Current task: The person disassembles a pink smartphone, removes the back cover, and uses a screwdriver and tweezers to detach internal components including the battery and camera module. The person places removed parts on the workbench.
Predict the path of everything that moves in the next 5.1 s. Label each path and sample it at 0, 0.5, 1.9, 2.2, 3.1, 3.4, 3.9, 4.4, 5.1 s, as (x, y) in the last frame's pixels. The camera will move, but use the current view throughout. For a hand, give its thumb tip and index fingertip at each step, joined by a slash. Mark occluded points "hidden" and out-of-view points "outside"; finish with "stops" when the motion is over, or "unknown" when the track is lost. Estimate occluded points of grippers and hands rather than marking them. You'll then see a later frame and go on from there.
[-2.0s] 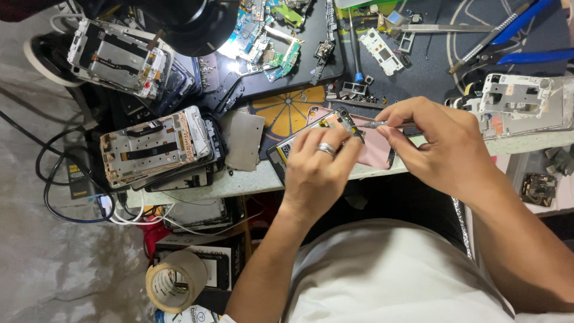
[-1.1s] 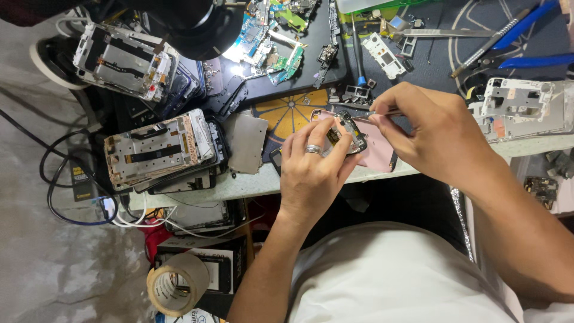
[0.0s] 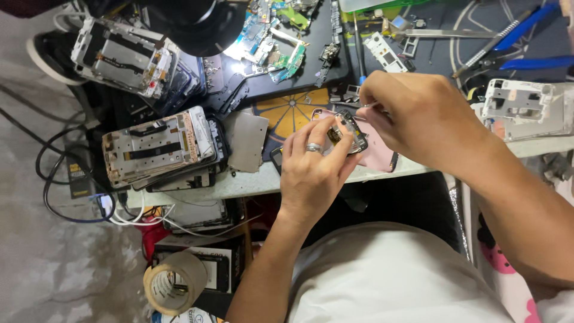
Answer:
opened smartphone with exposed battery: (339, 139) (338, 137) (336, 142) (337, 141) (348, 142) (349, 142) (352, 143) (326, 150) (329, 153)
thin metal pry tool: (362, 109) (364, 100) (372, 122) (372, 125) (396, 115) stops
red-capped precision screwdriver: hidden hidden hidden hidden (428, 131) (441, 135) (389, 141) (367, 141) (352, 126)
left hand: (357, 157)/(350, 132) (357, 156)/(349, 133) (355, 155)/(334, 122) (356, 156)/(334, 121) (365, 154)/(342, 113) (366, 153)/(342, 115) (343, 136)/(342, 114) (335, 169)/(326, 126) (339, 166)/(330, 123)
right hand: (363, 116)/(372, 100) (361, 112)/(369, 98) (364, 128)/(369, 114) (365, 130)/(371, 117) (412, 135)/(435, 113) (431, 129)/(451, 92) (368, 156)/(374, 137) (353, 152)/(362, 136) (345, 136)/(365, 131)

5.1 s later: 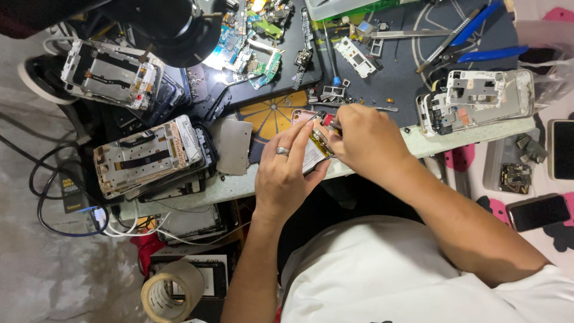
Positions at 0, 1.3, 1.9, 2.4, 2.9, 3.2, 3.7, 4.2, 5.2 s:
opened smartphone with exposed battery: (313, 151) (311, 146) (314, 146) (316, 146) (318, 141) (316, 143) (311, 145) (318, 145) (330, 151)
red-capped precision screwdriver: (333, 124) (362, 110) (367, 126) (366, 148) (366, 175) (366, 195) (362, 141) (354, 133) (384, 110)
small narrow black circuit board: hidden (344, 110) (348, 128) (361, 133) stops
left hand: (323, 162)/(309, 121) (322, 160)/(312, 129) (324, 160)/(314, 130) (326, 159)/(314, 128) (325, 155)/(312, 122) (326, 156)/(312, 121) (325, 156)/(308, 120) (336, 152)/(316, 111) (321, 147)/(317, 123)
right hand: (327, 134)/(344, 128) (356, 120)/(360, 118) (362, 132)/(364, 124) (511, 315)/(505, 313) outside (332, 216)/(324, 198) (342, 149)/(352, 146) (333, 139)/(338, 144) (358, 123)/(359, 115)

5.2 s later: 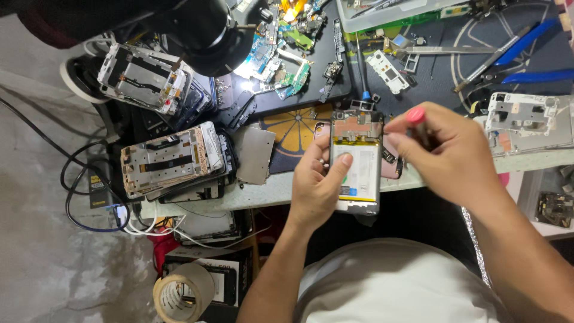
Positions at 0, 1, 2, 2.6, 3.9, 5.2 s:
opened smartphone with exposed battery: (356, 163) (374, 168) (367, 167) (371, 168) (368, 168) (373, 171)
red-capped precision screwdriver: (419, 127) (494, 125) (455, 132) (448, 134) (464, 134) (434, 159)
left hand: (348, 158)/(346, 134) (367, 167)/(366, 145) (358, 163)/(358, 140) (363, 166)/(364, 139) (361, 167)/(360, 143) (369, 172)/(364, 145)
right hand: (389, 138)/(391, 130) (509, 109)/(481, 123) (456, 123)/(444, 125) (451, 125)/(438, 128) (458, 127)/(450, 127) (409, 153)/(419, 144)

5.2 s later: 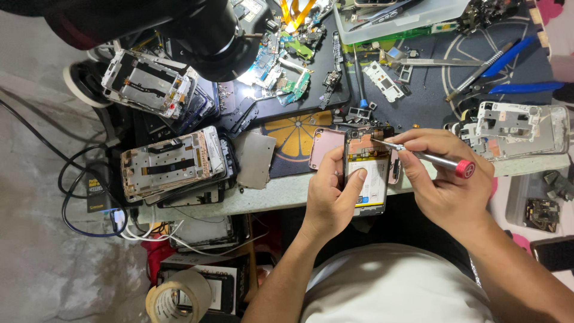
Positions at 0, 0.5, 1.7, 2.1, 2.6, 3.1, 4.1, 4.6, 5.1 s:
opened smartphone with exposed battery: (367, 172) (370, 176) (355, 173) (337, 169) (313, 167) (315, 167) (334, 170) (336, 173) (340, 175)
thin metal pry tool: hidden hidden (392, 130) (392, 130) (392, 130) (392, 130) (425, 114) (433, 111) (443, 120)
red-capped precision screwdriver: (426, 156) (425, 152) (489, 64) (465, 51) (465, 36) stops
left hand: (363, 174)/(357, 147) (366, 176)/(358, 149) (347, 163)/(343, 148) (328, 152)/(325, 146) (297, 151)/(277, 127) (298, 148)/(283, 124) (324, 153)/(327, 138) (335, 155)/(335, 140) (335, 156)/(329, 131)
right hand: (401, 153)/(411, 144) (402, 152)/(427, 139) (484, 65)/(498, 63) (471, 53)/(481, 48) (423, 109)/(427, 103) (403, 126)/(407, 122) (402, 128)/(402, 121) (407, 111)/(410, 107) (402, 116)/(402, 115)

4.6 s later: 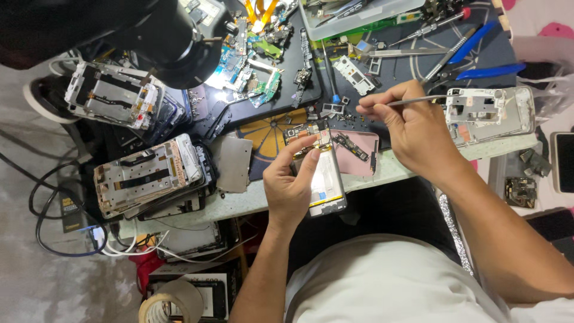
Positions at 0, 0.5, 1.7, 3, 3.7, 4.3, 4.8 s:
opened smartphone with exposed battery: (318, 170) (323, 172) (322, 174) (326, 179) (322, 181) (325, 171) (325, 173)
thin metal pry tool: (404, 102) (413, 110) (363, 130) (358, 146) (348, 138) (348, 130) (341, 121)
left hand: (316, 152)/(314, 137) (316, 154)/(308, 129) (318, 157)/(301, 125) (328, 158)/(325, 135) (330, 155)/(312, 126) (344, 158)/(326, 120) (343, 148)/(330, 114)
right hand: (382, 104)/(384, 100) (377, 109)/(377, 108) (339, 135)/(344, 126) (352, 152)/(338, 144) (341, 146)/(340, 139) (338, 136)/(340, 131) (332, 139)/(336, 131)

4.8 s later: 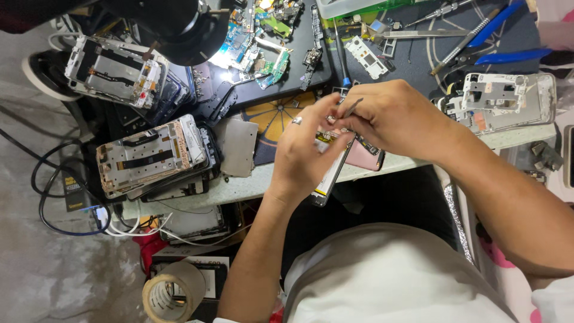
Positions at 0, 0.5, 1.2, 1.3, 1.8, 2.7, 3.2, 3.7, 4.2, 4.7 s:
opened smartphone with exposed battery: (332, 163) (322, 169) stops
left hand: (352, 138)/(339, 101) (349, 116)/(349, 99) (349, 113)/(344, 105) (348, 112)/(344, 108) (349, 112)/(338, 113) (345, 112)/(335, 113) (348, 117)/(345, 108) (351, 122)/(333, 117) (344, 121)/(336, 112) (343, 116)/(336, 104)
right hand: (341, 127)/(345, 119) (348, 125)/(346, 116) (345, 130)/(352, 122) (342, 132)/(350, 125) (346, 132)/(345, 122) (342, 127)/(338, 120) (344, 126)/(332, 114) (342, 127)/(338, 117) (343, 130)/(337, 123) (341, 126)/(335, 116)

